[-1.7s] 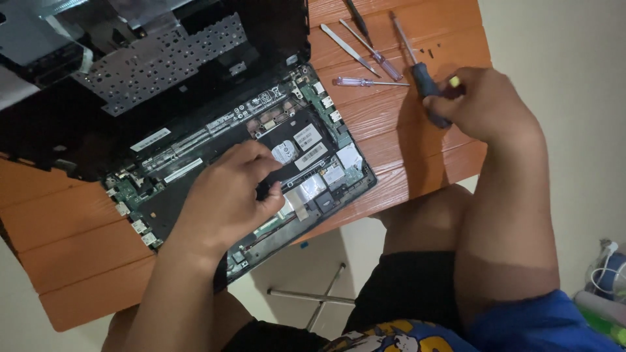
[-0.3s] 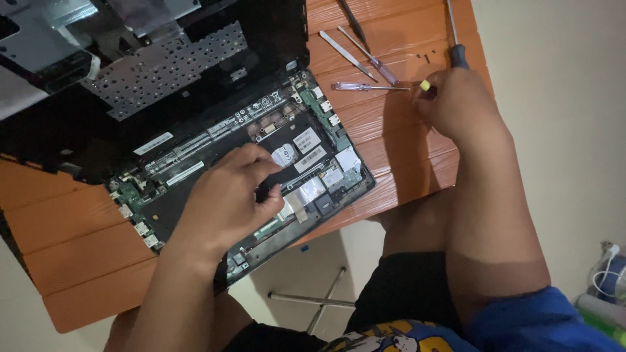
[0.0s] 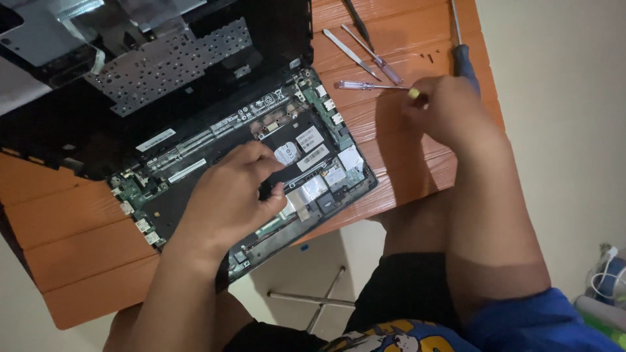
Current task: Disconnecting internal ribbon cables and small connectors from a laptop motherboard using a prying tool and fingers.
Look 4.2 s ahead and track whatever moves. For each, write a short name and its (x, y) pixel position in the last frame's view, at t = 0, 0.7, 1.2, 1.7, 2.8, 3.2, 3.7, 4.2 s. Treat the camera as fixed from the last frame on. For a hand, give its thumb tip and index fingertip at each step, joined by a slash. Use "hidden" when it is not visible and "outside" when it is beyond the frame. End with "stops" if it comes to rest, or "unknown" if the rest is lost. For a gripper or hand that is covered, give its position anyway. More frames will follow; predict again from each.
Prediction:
large dark-handled screwdriver: (462, 61) (462, 61) (463, 57) (419, 58) (413, 65) stops
yellow-capped precision screwdriver: (416, 96) (373, 62) (485, 67) (438, 65) (484, 60) (461, 49) (475, 44) (463, 50)
small clear purple screwdriver: (365, 86) (347, 53) (348, 70) stops
right hand: (414, 108)/(412, 115) (357, 73)/(372, 77) (460, 72)/(471, 79) (417, 76)/(436, 88) (473, 62)/(474, 77) (444, 51)/(440, 51) (458, 43)/(455, 43) (453, 52)/(460, 69)

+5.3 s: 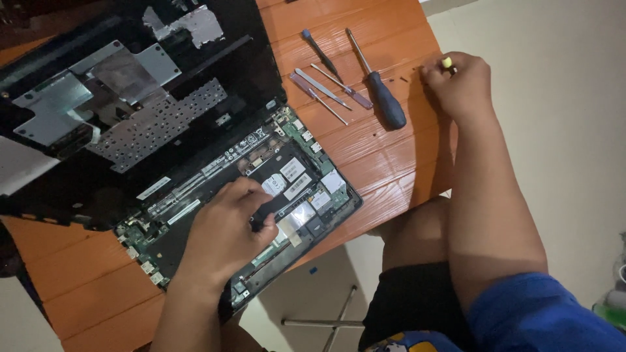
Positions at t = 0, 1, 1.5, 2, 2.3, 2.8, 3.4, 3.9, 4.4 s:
yellow-capped precision screwdriver: (448, 66) (324, 172) (308, 186) (307, 197) (305, 205) (292, 200) (288, 204) (286, 210) (284, 211)
black insulating sheet with white labels: (278, 185) (268, 180) (265, 180) (256, 185) (175, 237) stops
left hand: (269, 219)/(266, 201) (251, 198)/(267, 189) (249, 198)/(261, 185) (261, 204)/(273, 199) (284, 212)/(285, 208) (286, 219)/(275, 195) (291, 212)/(282, 206) (294, 216)/(278, 212) (295, 220)/(276, 215)
right hand: (428, 70)/(432, 79) (307, 185)/(304, 185) (299, 193)/(298, 190) (295, 211)/(297, 200) (299, 199)/(314, 203) (281, 213)/(280, 199) (293, 197)/(311, 208) (278, 206)/(308, 213) (276, 218)/(282, 213)

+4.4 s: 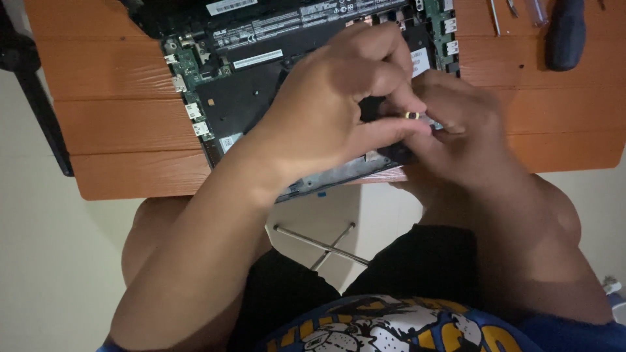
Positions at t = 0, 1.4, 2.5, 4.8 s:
left hand: (427, 132)/(413, 114) (432, 126)/(414, 110) (434, 117)/(405, 99) (422, 129)/(411, 114)
right hand: (395, 120)/(391, 118) (402, 110)/(422, 127) (399, 111)/(403, 106) unknown

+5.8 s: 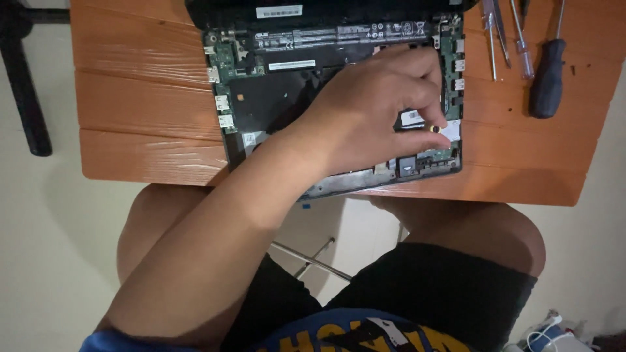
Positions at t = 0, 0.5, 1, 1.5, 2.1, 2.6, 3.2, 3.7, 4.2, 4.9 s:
yellow-capped precision screwdriver: (432, 129) (435, 129) (429, 122) (435, 135) (432, 132) (428, 123) (433, 132) (428, 126) (448, 109) (517, 91)
black insulating sheet with white labels: (291, 90) (291, 90) (291, 90) (291, 90) (291, 90) (291, 90) (291, 90) (291, 90) (398, 89) (405, 94)
left hand: (444, 144)/(434, 129) (449, 148)/(442, 127) (451, 138)/(445, 118) (455, 149)/(444, 132) (451, 148)/(444, 131) (449, 140)/(440, 123) (449, 146)/(443, 128) (433, 146)/(440, 109) (366, 142)/(382, 104) (347, 116)/(379, 121)

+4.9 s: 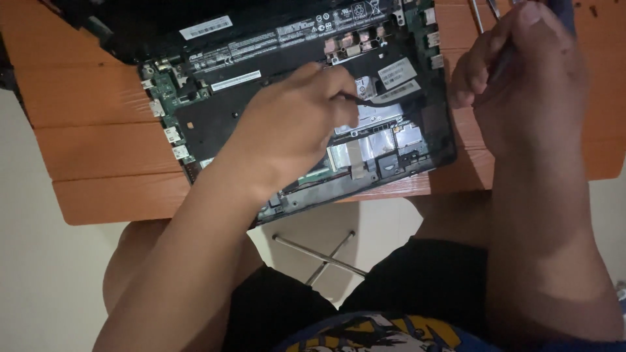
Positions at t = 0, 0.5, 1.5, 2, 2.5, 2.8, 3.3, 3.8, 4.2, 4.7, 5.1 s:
yellow-capped precision screwdriver: (503, 59) (527, 47) (404, 109) (393, 117) (416, 127) (403, 120) (396, 126) (390, 113) (395, 116) (376, 116) (380, 156)
black insulating sheet with white labels: (370, 86) (374, 88) (369, 73) (367, 78) (231, 108) stops
left hand: (314, 119)/(349, 118) (321, 130)/(353, 133) (321, 103)/(354, 103) (324, 102)/(354, 107) (412, 132)/(411, 122) (407, 128)/(402, 118) (410, 136)/(402, 123) (409, 126)/(396, 112) (410, 131)/(395, 114) (391, 132)/(355, 96) (375, 157)/(357, 129)
right hand: (527, 16)/(492, 50) (539, 12)/(516, 41) (383, 125)/(381, 116) (376, 131)/(371, 120) (374, 124)/(378, 136) (382, 132)/(392, 115) (373, 135)/(372, 129) (374, 112)/(395, 120) (375, 115)/(387, 118) (378, 133)/(381, 106) (367, 175)/(363, 134)

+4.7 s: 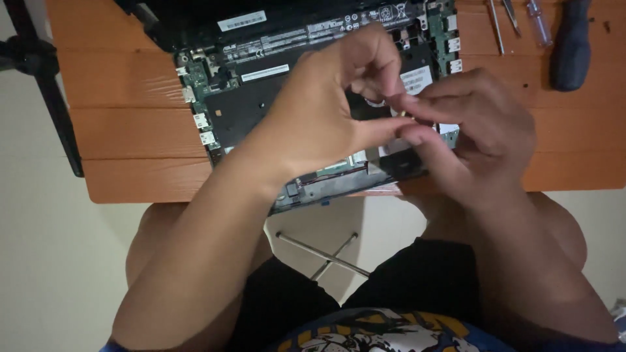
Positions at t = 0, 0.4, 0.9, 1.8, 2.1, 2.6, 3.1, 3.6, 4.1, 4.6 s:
yellow-capped precision screwdriver: (404, 113) (405, 152) (406, 122) (395, 124) (408, 120) (399, 120) (399, 116) (398, 119) (406, 111) (412, 109)
left hand: (417, 129)/(389, 93) (399, 153)/(386, 125) (396, 130)/(410, 131) (391, 128)/(409, 133) (403, 138)/(395, 132) (403, 130)/(378, 129) (400, 124)/(394, 131) (396, 130)/(410, 128) (414, 131)/(383, 128) (406, 131)/(386, 128)
right hand: (404, 130)/(407, 106) (391, 169)/(389, 131) (413, 122)/(423, 113) (404, 125)/(417, 115) (401, 127)/(416, 116) (399, 124)/(409, 114) (409, 108)/(410, 106) (405, 120)/(406, 109) (413, 106)/(415, 103) (397, 117)/(419, 105)

